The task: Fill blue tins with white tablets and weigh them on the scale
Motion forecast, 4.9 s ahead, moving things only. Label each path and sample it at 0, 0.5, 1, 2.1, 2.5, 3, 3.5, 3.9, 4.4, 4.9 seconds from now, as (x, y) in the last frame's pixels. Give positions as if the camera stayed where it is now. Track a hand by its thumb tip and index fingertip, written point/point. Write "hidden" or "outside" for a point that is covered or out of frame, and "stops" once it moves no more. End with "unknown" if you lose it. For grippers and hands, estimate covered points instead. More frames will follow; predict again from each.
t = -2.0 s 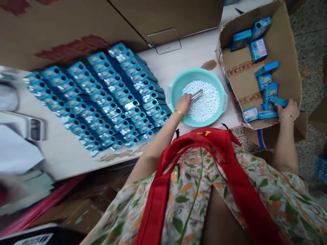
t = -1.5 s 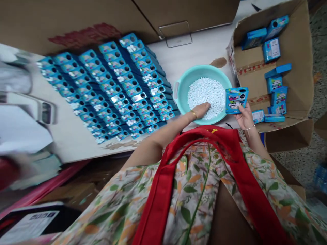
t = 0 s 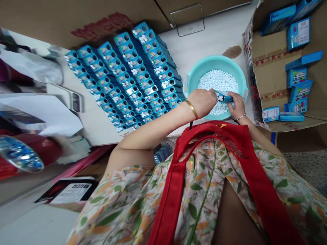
metal scoop: (219, 95) (216, 81) (223, 103) (210, 80) (213, 86) (217, 95) (222, 91) (216, 89) (221, 104) (221, 94)
blue tin: (225, 98) (239, 86) (243, 85) (229, 91) (234, 88) (230, 90) (227, 95) (235, 87) (238, 85) (226, 93)
left hand: (213, 99)/(214, 100) (207, 85)/(211, 82) (216, 108)/(220, 105) (200, 84)/(206, 83) (212, 109)/(218, 107) (210, 100)/(214, 96) (216, 98)/(217, 98) (209, 93)/(213, 92) (214, 109)/(216, 106) (211, 98)/(215, 96)
right hand: (226, 102)/(225, 94) (237, 95)/(244, 87) (239, 93)/(246, 82) (232, 99)/(232, 90) (233, 95)/(237, 87) (236, 98)/(235, 88) (229, 101)/(227, 92) (235, 94)/(240, 86) (236, 94)/(243, 84) (229, 99)/(228, 91)

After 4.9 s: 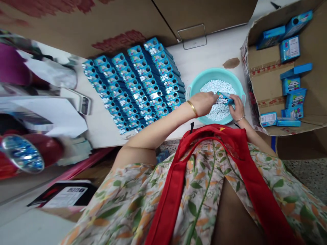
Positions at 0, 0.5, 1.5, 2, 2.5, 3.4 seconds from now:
metal scoop: (221, 99) (214, 88) (220, 105) (222, 98) (222, 98) (220, 99)
blue tin: (226, 99) (233, 94) (236, 91) (226, 100) (229, 94) (226, 97)
left hand: (211, 103)/(215, 102) (204, 92)/(208, 89) (211, 111)/(215, 106) (212, 101)/(216, 99) unknown
right hand: (229, 104)/(228, 97) (234, 101)/(237, 93) (235, 98)/(241, 91) (228, 104)/(227, 96) (229, 101)/(234, 94) (229, 104)/(229, 96)

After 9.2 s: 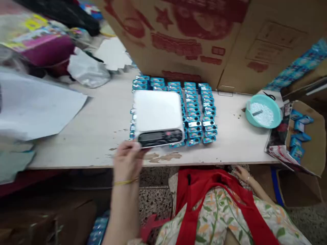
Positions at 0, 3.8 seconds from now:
white digital scale: (158, 118) (237, 144)
left hand: (142, 145)/(137, 148) (243, 131)/(241, 132)
right hand: (233, 170)/(234, 169) (238, 160)/(235, 162)

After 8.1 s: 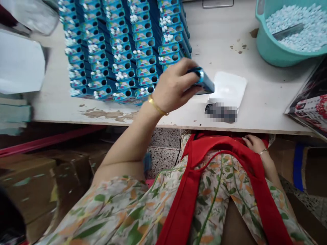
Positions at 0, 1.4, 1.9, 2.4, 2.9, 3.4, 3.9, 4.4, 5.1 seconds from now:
blue tin: (201, 80) (224, 80) (224, 80) (226, 82) (225, 83) (221, 85) (221, 86) (222, 80) (222, 80)
small handful of white tablets: hidden hidden hidden hidden hidden hidden (232, 101) (246, 106) (248, 107)
left hand: (202, 87)/(198, 86) (206, 110)/(209, 109) (207, 111)/(208, 107) (228, 88)/(226, 72) (221, 92)/(227, 91) (218, 94)/(221, 93) (218, 96)/(220, 89) (219, 93)/(219, 74) (206, 87)/(205, 72)

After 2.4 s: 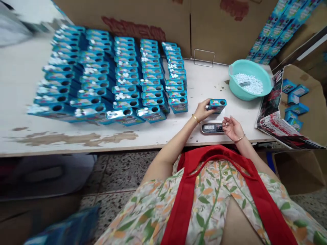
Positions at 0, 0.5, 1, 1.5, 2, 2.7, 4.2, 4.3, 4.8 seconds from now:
small handful of white tablets: hidden hidden hidden (222, 119) (231, 121) (233, 122) (236, 114) (236, 113) hidden
left hand: (218, 110)/(215, 100) (214, 113)/(217, 112) (211, 114)/(212, 114) (211, 116)/(212, 111) (213, 113)/(211, 101) (204, 109)/(200, 100) (197, 117)/(195, 112) stops
right hand: (228, 115)/(226, 118) (225, 112)/(225, 112) (222, 111)/(222, 112) (221, 112)/(221, 112) (230, 114)/(230, 115) (233, 112)/(231, 119) (233, 105)/(234, 111) (233, 103)/(234, 111) (223, 96)/(224, 100)

